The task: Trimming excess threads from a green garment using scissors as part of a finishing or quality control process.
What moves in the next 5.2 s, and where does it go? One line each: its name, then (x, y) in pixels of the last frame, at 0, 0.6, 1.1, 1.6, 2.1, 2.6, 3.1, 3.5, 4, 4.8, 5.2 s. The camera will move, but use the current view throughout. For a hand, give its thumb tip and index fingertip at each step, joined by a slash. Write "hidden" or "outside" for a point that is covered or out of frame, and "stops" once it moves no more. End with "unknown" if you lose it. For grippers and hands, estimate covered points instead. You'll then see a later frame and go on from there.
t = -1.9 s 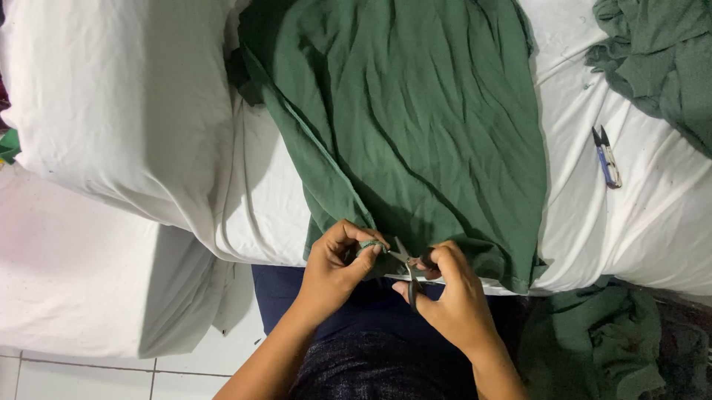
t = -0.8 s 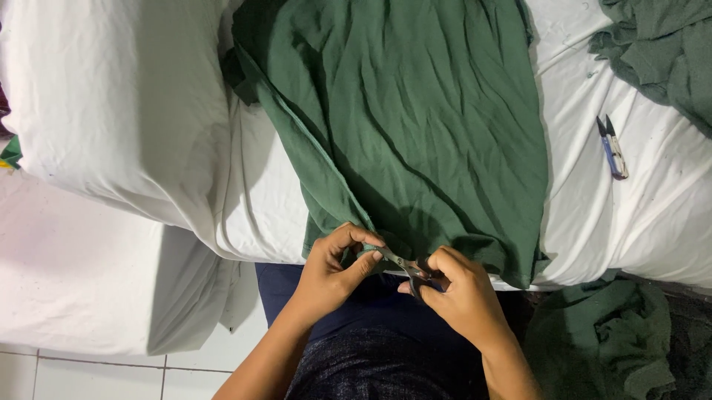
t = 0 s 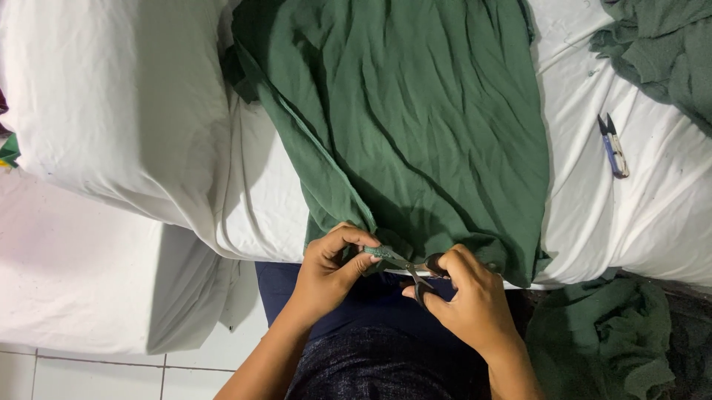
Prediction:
green T-shirt: (409, 124) (409, 125) (408, 128) (406, 130) (407, 124) (405, 117) (405, 128) (403, 132) (399, 136) (392, 138) (392, 139)
black-handled scissors: (414, 269) (425, 261) (382, 258) (431, 243) (446, 261) (504, 267) (509, 254) (486, 254) (453, 257) (440, 268) (439, 267)
left hand: (376, 255)/(377, 245) (308, 240)/(285, 215) (314, 239)/(298, 216) (307, 235)/(293, 215) (250, 230)/(248, 214) (199, 193)/(203, 181) (301, 245)/(308, 236) (383, 262)/(384, 268) (397, 255)/(391, 264) (402, 257)/(407, 268) (403, 258)/(410, 271)
right hand: (405, 292)/(439, 276) (396, 280)/(422, 251) (353, 263)/(374, 247) (392, 241)/(418, 231) (431, 260)/(451, 239) (501, 260)/(515, 258) (478, 264)/(526, 233) (469, 263)/(490, 251) (455, 276)/(472, 258) (451, 291)/(464, 265) (453, 290)/(468, 266)

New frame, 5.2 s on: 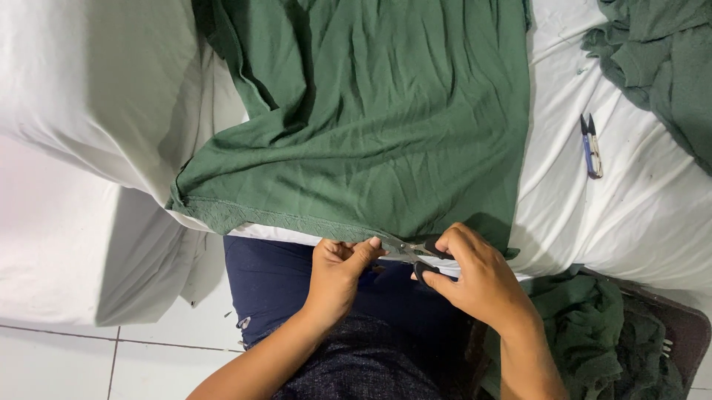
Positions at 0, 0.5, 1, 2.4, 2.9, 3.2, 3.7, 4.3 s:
black-handled scissors: (414, 253) (418, 254) (412, 256) (411, 236) (417, 235) (400, 238) (357, 236) (360, 235)
left hand: (379, 241)/(385, 254) (378, 240)/(385, 253) (375, 240)/(374, 254) (368, 238)/(367, 236) (325, 228)/(311, 251) (315, 228)/(304, 253) (321, 233)/(325, 230) (323, 234)/(327, 230)
right hand: (426, 277)/(443, 254) (431, 272)/(445, 256) (428, 280)/(442, 250) (395, 248)/(431, 237) (409, 248)/(434, 235) (400, 254)/(416, 234) (373, 250)/(382, 228) (377, 249)/(384, 231)

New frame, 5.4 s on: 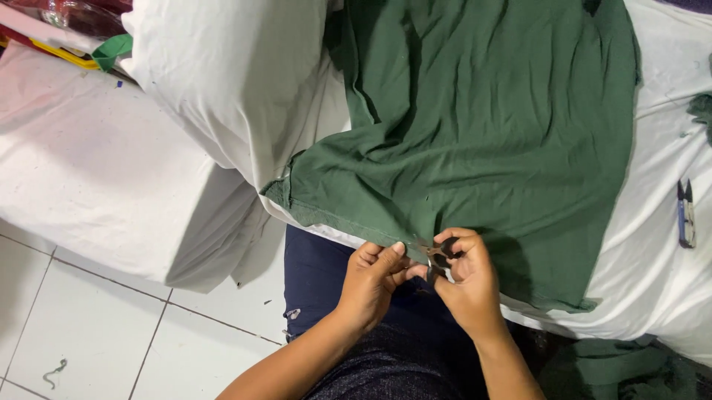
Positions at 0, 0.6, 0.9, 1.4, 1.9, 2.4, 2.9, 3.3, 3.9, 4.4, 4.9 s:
black-handled scissors: (434, 256) (483, 248) (488, 243) (474, 245) (391, 269) (396, 268) (399, 266) (404, 275) (418, 271) (422, 270) (438, 269)
left hand: (401, 247)/(385, 264) (312, 219)/(310, 210) (317, 228)/(337, 213) (335, 235)/(348, 202) (357, 237)/(363, 232) (375, 242)/(375, 245) (376, 240)/(375, 241) (377, 240)/(373, 245) stops
right hand: (420, 272)/(451, 255) (467, 258)/(496, 249) (472, 255)/(502, 246) (454, 258)/(485, 250) (377, 290)/(414, 276) (382, 287)/(418, 279) (386, 285)/(416, 282) (388, 296)/(421, 281) (405, 290)/(444, 273) (415, 277)/(450, 277) (417, 282)/(454, 283)

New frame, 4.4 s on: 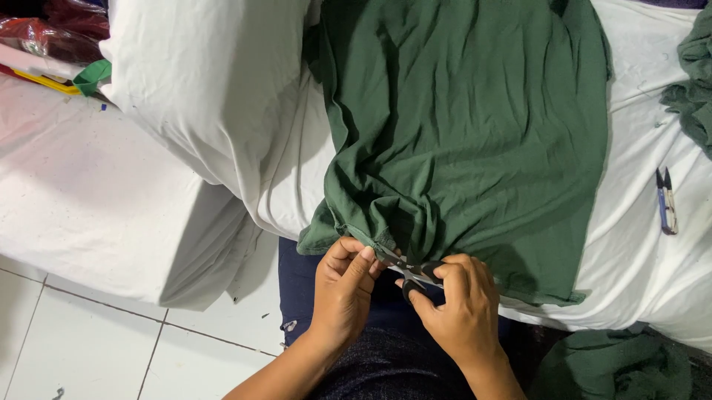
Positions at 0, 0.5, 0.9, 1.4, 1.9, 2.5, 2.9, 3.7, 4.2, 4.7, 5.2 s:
green T-shirt: (462, 137) (462, 138) (463, 138) (462, 138) (462, 138) (461, 139) (460, 138) (462, 145) (471, 151) stops
black-handled scissors: (412, 273) (428, 271) (408, 276) (405, 279) (402, 280) (406, 274) (411, 275) (504, 250) (515, 248) (502, 251) (483, 258)
left hand: (369, 250)/(366, 256) (368, 249)/(366, 255) (369, 247)/(366, 250) (372, 253)/(375, 247) (374, 254)/(377, 247) (370, 251)/(366, 253) (369, 250)/(365, 252) (254, 199)/(251, 192) (266, 191)/(252, 175) (347, 249)/(350, 237) (372, 232)/(364, 249)
right hand: (405, 280)/(439, 278) (409, 285)/(444, 284) (394, 304)/(431, 288) (396, 306)/(431, 292) (393, 307)/(429, 293) (395, 289)/(434, 279) (406, 276)/(436, 281) (480, 253)/(499, 249) (493, 251)/(513, 240) (482, 261)/(503, 247) (468, 271)/(493, 259)

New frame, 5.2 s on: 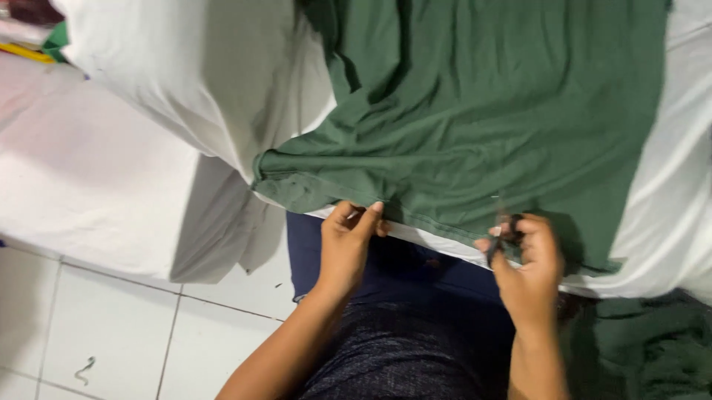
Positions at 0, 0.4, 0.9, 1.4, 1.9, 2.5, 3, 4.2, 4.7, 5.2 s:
green T-shirt: (487, 109) (480, 107) (474, 108) (474, 109) (474, 109) (474, 107) (476, 107) (485, 98) (474, 100) (472, 95)
black-handled scissors: (502, 229) (446, 237) (435, 234) (431, 235) (431, 233) (445, 235) (437, 236) (447, 225) (476, 216) (477, 213)
left hand: (379, 204)/(371, 223) (378, 207)/(371, 208) (380, 221)/(374, 209) (382, 225)/(375, 209) (380, 226)/(373, 211) (387, 227)/(373, 207) (391, 222)/(375, 201) (340, 208)/(325, 227) (284, 210)/(293, 206) (305, 222)/(295, 205)
right hand: (485, 242)/(513, 229) (454, 265)/(471, 234) (444, 257)/(454, 227) (442, 257)/(453, 230) (439, 251)/(455, 232) (453, 259)/(463, 228) (449, 259)/(460, 231) (440, 231)/(459, 218) (465, 226)/(492, 211) (456, 228)/(482, 209)

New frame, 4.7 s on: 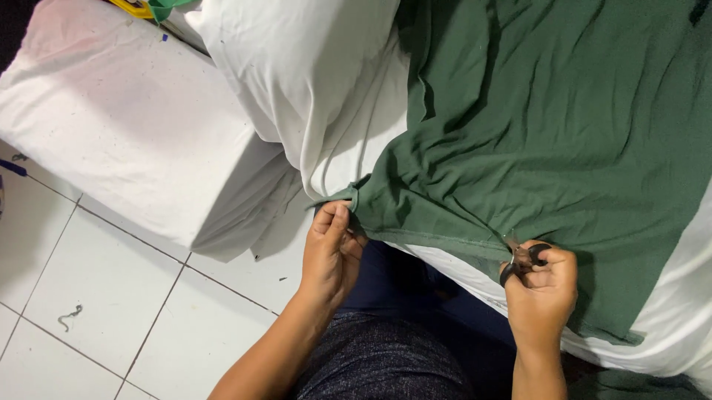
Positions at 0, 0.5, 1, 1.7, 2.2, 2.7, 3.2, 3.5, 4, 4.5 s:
black-handled scissors: (520, 258) (524, 256) (428, 260) (425, 252) (422, 253) (427, 256) (426, 259) (427, 261) (426, 264) (422, 267)
left hand: (341, 209)/(349, 207) (361, 225)/(353, 206) (361, 222)/(364, 216) (371, 226)/(374, 222) (373, 226)/(376, 223) (373, 226)/(377, 223) (378, 229)/(382, 217) (382, 230)/(390, 223) (390, 235)/(393, 231) (396, 230)/(396, 228)
right hand: (505, 265)/(538, 257) (497, 265)/(531, 253) (415, 279)/(452, 256) (433, 269)/(453, 250) (419, 275)/(449, 254) (418, 273)/(451, 262) (411, 277)/(450, 267) (413, 282)/(449, 267) (415, 284)/(451, 279) (419, 288)/(440, 283)

